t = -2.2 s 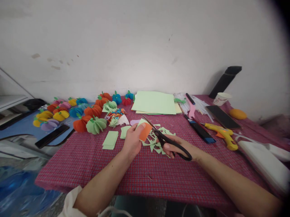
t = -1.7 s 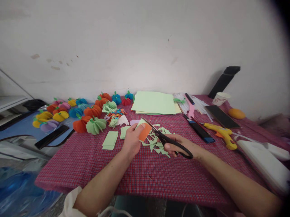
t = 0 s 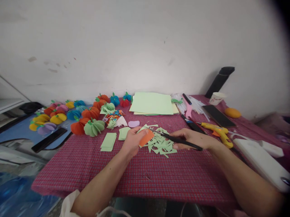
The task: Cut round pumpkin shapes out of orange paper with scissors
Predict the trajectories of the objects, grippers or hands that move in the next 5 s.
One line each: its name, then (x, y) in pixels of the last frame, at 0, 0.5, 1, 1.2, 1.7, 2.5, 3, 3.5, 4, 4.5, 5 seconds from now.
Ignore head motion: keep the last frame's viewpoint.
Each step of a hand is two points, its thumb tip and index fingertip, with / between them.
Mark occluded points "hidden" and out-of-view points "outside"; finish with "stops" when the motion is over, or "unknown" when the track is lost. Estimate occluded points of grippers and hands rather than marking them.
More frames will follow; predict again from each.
black-handled scissors: (172, 139) (180, 125) (166, 131) (165, 132) (165, 130) (171, 128) (166, 139) (166, 140) (164, 140) (161, 140) (160, 140)
orange paper template: (146, 138) (147, 139) (154, 147) (154, 147) (154, 143) (147, 135) (135, 128) (135, 128) (141, 132) (144, 134) (144, 134)
light green paper piece: (144, 131) (147, 130) (154, 139) (155, 139) (153, 137) (147, 129) (135, 122) (135, 122) (139, 127) (141, 129) (141, 129)
left hand: (148, 130)/(149, 132) (150, 131)/(151, 132) (159, 140)/(159, 142) (159, 141)/(156, 146) (158, 139)/(157, 137) (150, 131)/(151, 132) (139, 124)/(138, 125) (139, 124)/(137, 124) (145, 129)/(144, 129) (147, 132)/(147, 132) (147, 131)/(147, 131)
right hand: (176, 148)/(171, 147) (181, 140)/(174, 131) (161, 146)/(161, 133) (161, 145)/(160, 134) (160, 143)/(162, 133) (169, 141)/(164, 133) (170, 149)/(163, 147) (171, 150)/(165, 149) (167, 150)/(162, 148) (164, 148)/(160, 148) (163, 149)/(160, 148)

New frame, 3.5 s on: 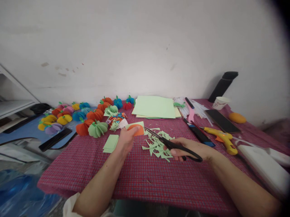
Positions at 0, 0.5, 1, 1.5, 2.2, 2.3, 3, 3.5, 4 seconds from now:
orange paper template: (136, 130) (143, 135) (145, 137) (145, 137) (145, 138) (146, 138) (147, 141) stops
light green paper piece: (137, 125) (141, 129) (143, 132) (142, 132) (143, 132) (143, 132) (145, 135) stops
left hand: (140, 127)/(139, 127) (146, 132)/(146, 132) (149, 134)/(148, 135) (149, 134)/(148, 134) (149, 135)/(149, 136) (150, 136)/(149, 136) (152, 138)/(153, 138) stops
right hand: (171, 153)/(166, 152) (168, 153)/(163, 151) (165, 151)/(161, 151) (164, 152)/(161, 151) (167, 152)/(163, 151) (168, 152)/(164, 151) (173, 154)/(167, 151) (174, 156)/(166, 151) (172, 153)/(166, 152)

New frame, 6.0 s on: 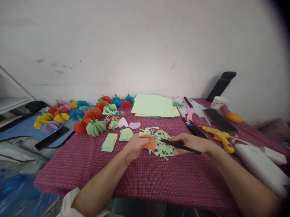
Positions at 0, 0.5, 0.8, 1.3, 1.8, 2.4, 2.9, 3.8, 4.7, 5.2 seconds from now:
black-handled scissors: (171, 143) (173, 143) (174, 143) (186, 130) (164, 135) (164, 134) (173, 127) (172, 135) (165, 142) (159, 141)
orange paper template: (149, 142) (150, 144) (150, 144) (148, 143) (154, 148) (156, 145) (156, 135) (142, 130) (143, 133) (145, 134)
light green paper piece: (146, 137) (147, 138) (147, 138) (146, 136) (153, 141) (154, 139) (157, 129) (142, 124) (143, 126) (144, 129)
left hand: (153, 141)/(154, 141) (155, 143)/(155, 142) (155, 144)/(155, 144) (153, 142)/(153, 142) (158, 149)/(156, 150) (161, 148)/(160, 147) (159, 135)/(159, 131) (142, 126)/(142, 125) (144, 128)/(144, 127) (145, 129)/(145, 129)

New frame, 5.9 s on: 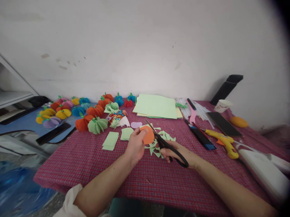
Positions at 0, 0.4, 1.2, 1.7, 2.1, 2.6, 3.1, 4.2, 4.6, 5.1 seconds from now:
black-handled scissors: (161, 142) (161, 142) (161, 141) (163, 141) (163, 141) (166, 141) (166, 142) (168, 142) (172, 144) (172, 145)
orange paper template: (147, 134) (147, 134) (147, 134) (147, 135) (148, 135) (148, 136) (149, 138) (149, 139) (150, 142) (151, 144)
left hand: (148, 130)/(148, 130) (148, 130)/(148, 130) (148, 130)/(148, 129) (148, 130)/(148, 130) (148, 130)/(148, 130) (149, 131)/(149, 131) (150, 133)/(150, 132) (151, 134)/(151, 134) (153, 137)/(153, 136) (156, 140)/(156, 140)
right hand: (161, 150)/(157, 149) (162, 150)/(158, 149) (162, 151)/(158, 149) (164, 151)/(161, 149) (165, 150)/(161, 149) (168, 151)/(164, 149) (169, 152)/(164, 149) (172, 153)/(165, 149) (178, 155)/(168, 151) (178, 156)/(168, 153)

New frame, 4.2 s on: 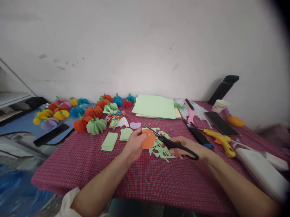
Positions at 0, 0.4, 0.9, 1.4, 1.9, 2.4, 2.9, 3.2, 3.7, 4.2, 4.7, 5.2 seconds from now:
black-handled scissors: (167, 142) (171, 144) (171, 145) (170, 145) (170, 145) (169, 144) (171, 145) (172, 145) (173, 145) (172, 140) (172, 131) (167, 137)
orange paper template: (148, 139) (148, 142) (150, 144) (150, 144) (151, 144) (150, 143) (151, 145) (151, 146) (151, 147) (148, 139) (156, 141) (154, 138)
left hand: (150, 134)/(150, 134) (152, 137)/(152, 136) (155, 140)/(154, 140) (155, 140)/(154, 139) (155, 140)/(154, 139) (154, 139)/(154, 138) (155, 141)/(155, 141) (156, 143)/(156, 142) (157, 145)/(157, 144) (152, 136)/(152, 135) (158, 140)/(156, 135) (155, 137)/(151, 130)
right hand: (170, 152)/(164, 149) (176, 155)/(166, 150) (176, 156)/(167, 152) (174, 155)/(167, 153) (175, 155)/(167, 153) (173, 154)/(166, 152) (176, 155)/(168, 151) (178, 156)/(169, 151) (179, 157)/(171, 152) (170, 145)/(167, 141) (164, 138)/(164, 130) (167, 141)/(166, 132)

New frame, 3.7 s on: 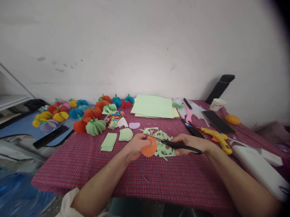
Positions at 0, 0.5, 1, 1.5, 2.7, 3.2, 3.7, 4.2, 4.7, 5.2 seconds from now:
black-handled scissors: (170, 143) (170, 138) (169, 130) (166, 136) hidden hidden (182, 140) (182, 140) (182, 140) hidden
orange paper template: (149, 146) (147, 139) (154, 140) (152, 137) (160, 138) (160, 138) (156, 141) (156, 145) (162, 134) (160, 140)
light green paper piece: hidden hidden hidden hidden hidden hidden (155, 134) (150, 132) (124, 125) (128, 134)
left hand: (155, 143)/(155, 143) (150, 135)/(151, 135) (157, 139)/(155, 134) (153, 136)/(149, 130) (154, 136)/(156, 135) (154, 135)/(156, 136) (154, 137)/(152, 136) (146, 129)/(144, 129) (121, 123)/(118, 120) (124, 129)/(121, 129)
right hand: (177, 155)/(169, 151) (168, 144)/(165, 140) (162, 137)/(162, 130) (166, 140)/(165, 132) (163, 137)/(162, 142) (163, 138)/(161, 142) (162, 143)/(156, 137) (161, 146)/(157, 146) (164, 134)/(161, 132) (162, 138)/(159, 137)

